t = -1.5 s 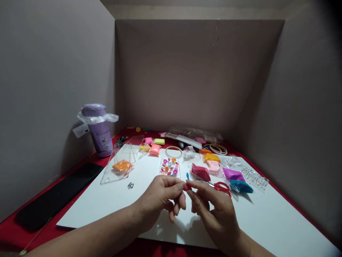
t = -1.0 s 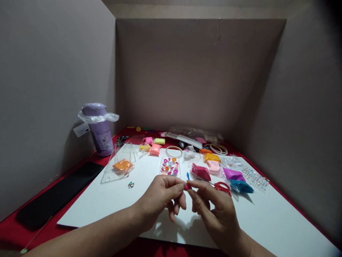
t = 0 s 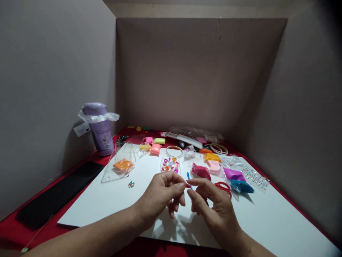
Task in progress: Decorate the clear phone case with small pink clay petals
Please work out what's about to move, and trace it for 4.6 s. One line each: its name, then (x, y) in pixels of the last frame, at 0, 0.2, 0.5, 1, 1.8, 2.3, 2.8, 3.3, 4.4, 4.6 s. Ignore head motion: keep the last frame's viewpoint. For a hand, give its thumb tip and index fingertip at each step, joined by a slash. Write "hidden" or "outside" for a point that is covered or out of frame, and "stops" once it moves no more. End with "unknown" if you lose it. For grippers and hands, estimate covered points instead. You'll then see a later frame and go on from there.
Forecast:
small pink clay petal: (188, 186) (187, 186) (187, 185) (187, 184) (171, 163) (173, 167) (167, 160) (167, 162) stops
blue plastic sculpting tool: (191, 188) (191, 188) (191, 188) (191, 188) (196, 185) (195, 175) (197, 173) (192, 179) (198, 185) (197, 188)
left hand: (190, 182)/(186, 189) (190, 184)/(186, 189) (190, 180)/(186, 187) (190, 181)/(184, 186) (171, 162)/(170, 165) (170, 166)/(172, 170) (166, 158)/(165, 164) (170, 160)/(167, 166) stops
right hand: (190, 191)/(187, 186) (190, 189)/(188, 191) (191, 188)/(190, 193) (199, 182)/(195, 180) (205, 191)/(200, 193) (200, 182)/(194, 182) (192, 174)/(189, 177) (186, 179)/(179, 180) (191, 189)/(183, 181) (192, 192)/(183, 181)

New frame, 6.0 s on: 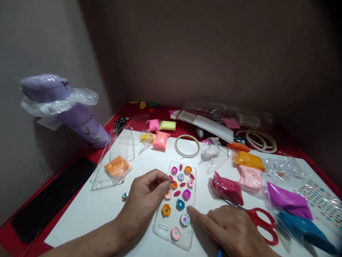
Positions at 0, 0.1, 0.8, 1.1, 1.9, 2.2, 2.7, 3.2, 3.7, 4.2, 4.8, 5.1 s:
right hand: (204, 236)/(191, 208) (207, 232)/(194, 209) (207, 239)/(193, 216) (210, 229)/(196, 212) (209, 232)/(194, 214) (208, 231)/(193, 210) (209, 228)/(195, 212) (209, 224)/(194, 210) (213, 241)/(197, 216) (212, 230)/(195, 212) stops

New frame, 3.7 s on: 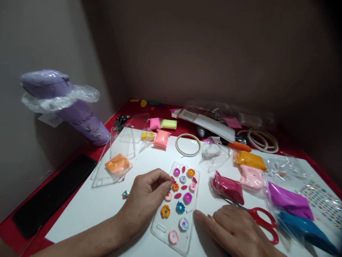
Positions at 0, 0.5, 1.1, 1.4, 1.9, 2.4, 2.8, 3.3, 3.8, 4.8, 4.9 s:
right hand: (213, 240)/(196, 214) (211, 229)/(195, 211) (213, 231)/(196, 210) (212, 231)/(195, 210) (212, 229)/(195, 210) (211, 225)/(195, 210) (209, 222)/(194, 207) (212, 229)/(196, 212) (210, 223)/(195, 209) stops

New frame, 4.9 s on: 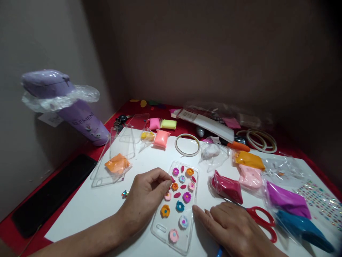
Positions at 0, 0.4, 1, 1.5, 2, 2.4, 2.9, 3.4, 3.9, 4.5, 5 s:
blue plastic sculpting tool: (220, 251) (219, 251) (212, 242) (210, 237) (210, 236) (210, 236) (211, 238) (217, 248) (215, 251) (219, 252) (218, 253)
right hand: (212, 223)/(195, 208) (209, 220)/(193, 207) (203, 218)/(196, 218) (201, 220)/(201, 228) (202, 217)/(197, 220) (203, 219)/(195, 219) (205, 223)/(195, 221) (210, 228)/(201, 227) (206, 229)/(193, 214) (207, 233)/(193, 212) (207, 229)/(193, 211)

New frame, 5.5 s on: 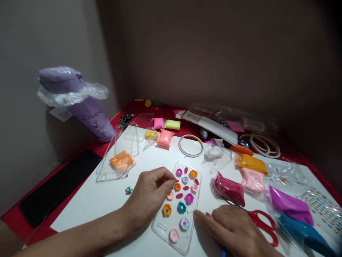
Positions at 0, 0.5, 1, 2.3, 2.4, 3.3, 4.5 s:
blue plastic sculpting tool: (224, 253) (218, 252) (225, 251) (221, 252) (221, 251) (215, 240) (211, 245)
right hand: (211, 231)/(196, 213) (209, 225)/(195, 211) (212, 227)/(197, 211) (212, 226)/(196, 211) (212, 227)/(196, 210) (205, 221)/(197, 222) (208, 227)/(205, 236)

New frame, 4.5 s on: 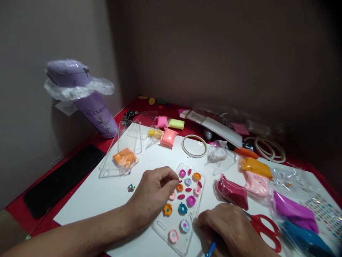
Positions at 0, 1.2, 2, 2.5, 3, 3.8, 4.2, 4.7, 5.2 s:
small pink clay petal: (180, 181) (180, 182) (181, 181) (185, 184) (193, 206) (201, 219) (196, 215) (196, 217) (198, 220)
blue plastic sculpting tool: (213, 246) (205, 239) (229, 227) (232, 219) (234, 210) (215, 209) (212, 206) (212, 208) (213, 211)
left hand: (179, 181)/(180, 188) (179, 181)/(179, 189) (181, 179)/(179, 188) (182, 184)/(181, 192) (196, 200)/(187, 207) (200, 211)/(190, 223) (184, 187)/(182, 195) (189, 207)/(195, 209) (192, 215)/(195, 223)
right hand: (210, 228)/(207, 237) (199, 218)/(198, 222) (224, 208)/(225, 199) unknown

